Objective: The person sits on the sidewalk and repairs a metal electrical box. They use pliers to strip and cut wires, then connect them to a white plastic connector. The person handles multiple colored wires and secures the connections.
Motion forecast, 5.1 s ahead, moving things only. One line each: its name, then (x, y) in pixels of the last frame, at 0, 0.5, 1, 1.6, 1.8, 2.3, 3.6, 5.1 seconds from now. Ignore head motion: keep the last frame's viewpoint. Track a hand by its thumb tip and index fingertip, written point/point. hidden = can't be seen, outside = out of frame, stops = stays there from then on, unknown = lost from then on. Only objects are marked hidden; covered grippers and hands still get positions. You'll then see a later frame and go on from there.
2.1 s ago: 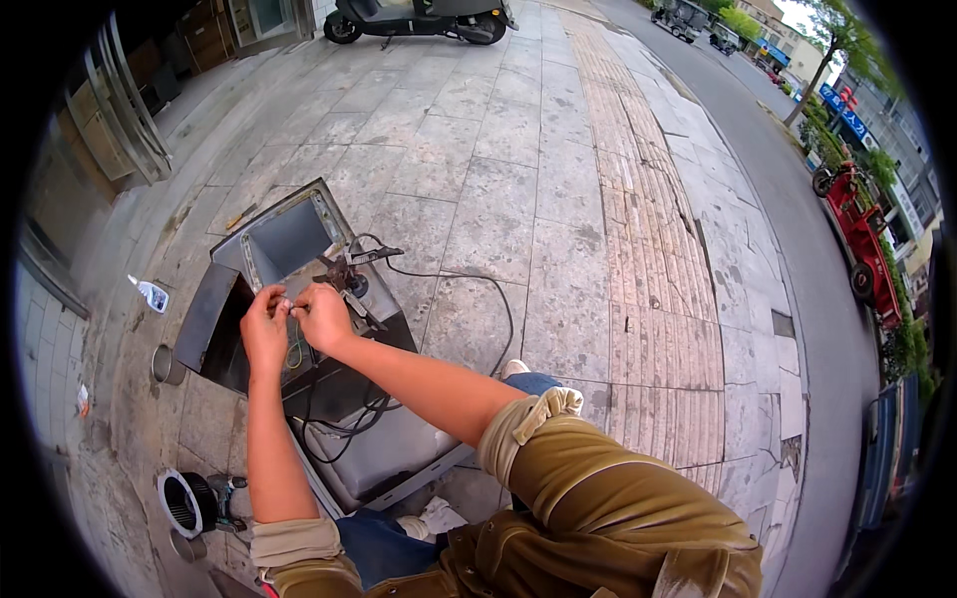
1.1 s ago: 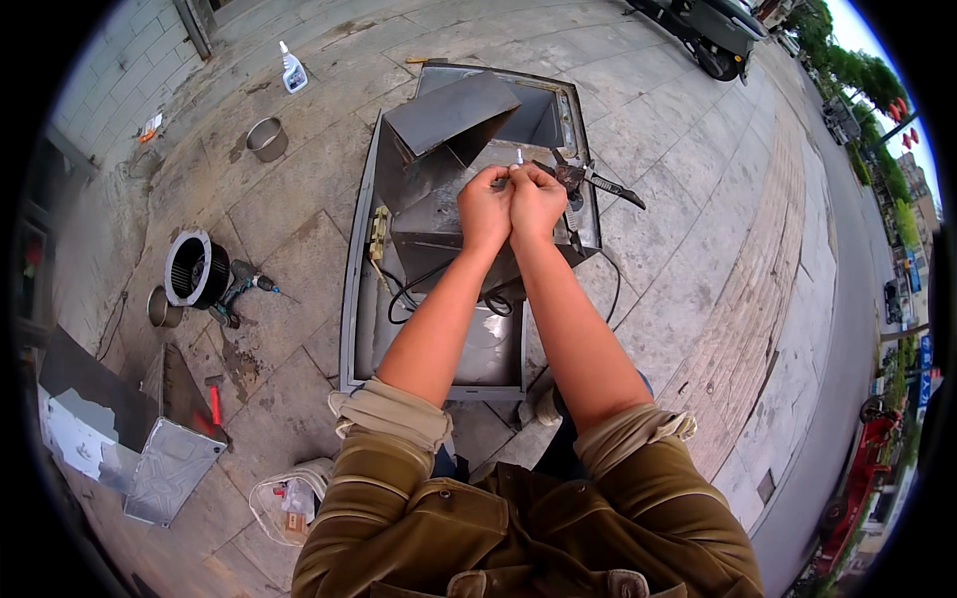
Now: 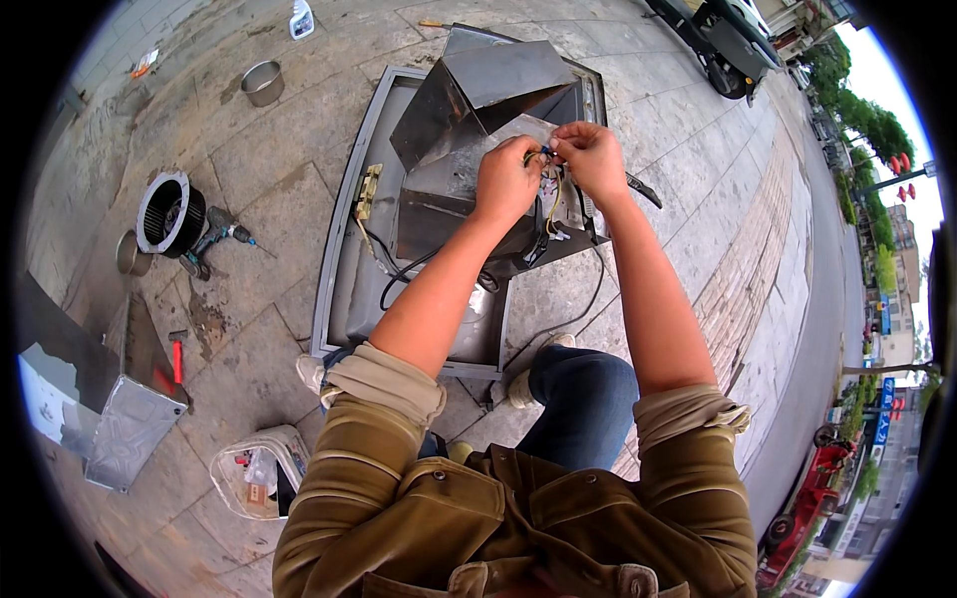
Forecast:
black wire-stripping pliers: (637, 185) (637, 185) (589, 159) (586, 166) stops
colored wire bundle with white connectors: (550, 167) (550, 174) (555, 175) (558, 183) stops
left hand: (541, 158)/(536, 151) (541, 155)/(536, 146) (544, 157)/(542, 148) (548, 169)/(555, 157) stops
right hand: (553, 143)/(556, 136) (580, 221)/(627, 165) (596, 192)/(586, 178) (579, 191)/(577, 188) (573, 193)/(574, 186) (574, 193)/(575, 187) (570, 195)/(574, 189) (568, 197)/(575, 196)

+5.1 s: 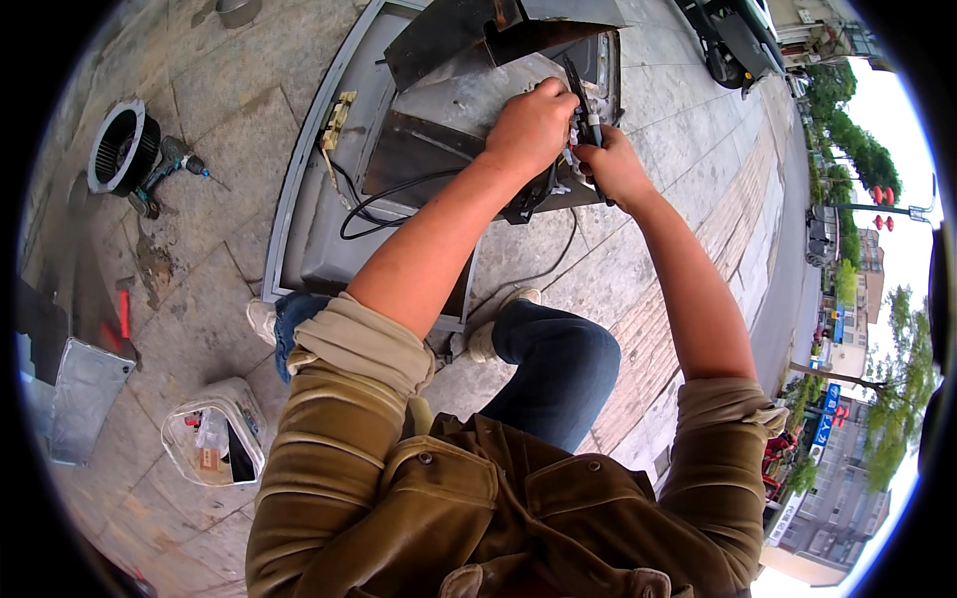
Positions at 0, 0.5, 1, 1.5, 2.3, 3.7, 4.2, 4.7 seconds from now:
black wire-stripping pliers: (589, 123) (669, 195) (659, 200) (466, 269) (245, 361) hidden hidden hidden
colored wire bundle with white connectors: (573, 135) (569, 120) (548, 115) (548, 115) (548, 115) (548, 115) (548, 115) (557, 109)
black rectangular capacitor: (522, 205) (522, 205) (522, 205) (522, 205) (520, 208) (639, 183) (620, 175) (595, 200)
left hand: (565, 115)/(572, 105) (563, 105)/(566, 92) (527, 107)/(525, 89) (442, 284)/(438, 248) (251, 372)/(243, 378) (595, 213)/(606, 162) (596, 204)/(622, 159) (566, 210)/(609, 172)
right hand: (573, 150)/(578, 151) (657, 191)/(651, 190) (651, 195)/(639, 191) (482, 333)/(444, 264) (530, 206)/(517, 210) (636, 180)/(630, 160) (627, 173)/(613, 157) (591, 187)/(582, 163)

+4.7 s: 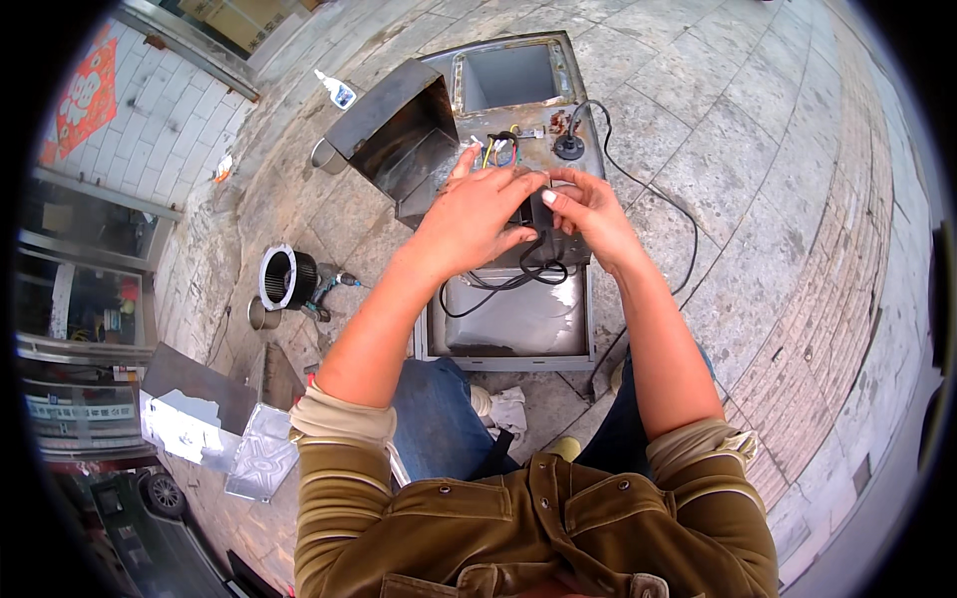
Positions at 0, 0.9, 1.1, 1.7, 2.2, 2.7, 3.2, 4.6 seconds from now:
colored wire bundle with white connectors: (501, 149) hidden hidden (495, 176) (483, 189) (484, 178) (485, 165) (485, 165)
black rectangular capacitor: (526, 211) (524, 157) (521, 155) (528, 131) (529, 127) (528, 159) stops
dark metal box cover: (395, 127) (395, 127) (395, 127) (395, 127) (395, 127) (395, 127) (395, 127) (433, 131)
left hand: (527, 230)/(540, 177) (517, 164)/(515, 145) (514, 164)/(503, 146) (513, 140)/(510, 124) (523, 137)/(519, 110) (514, 164)/(535, 140) (367, 184)/(342, 158) (433, 186)/(401, 130)
right hand: (549, 197)/(548, 178) (604, 163)/(599, 151) (576, 173)/(571, 153) (558, 171)/(561, 147) (577, 162)/(578, 143) (557, 170)/(562, 147) (535, 186)/(544, 154) (546, 178)/(551, 151)

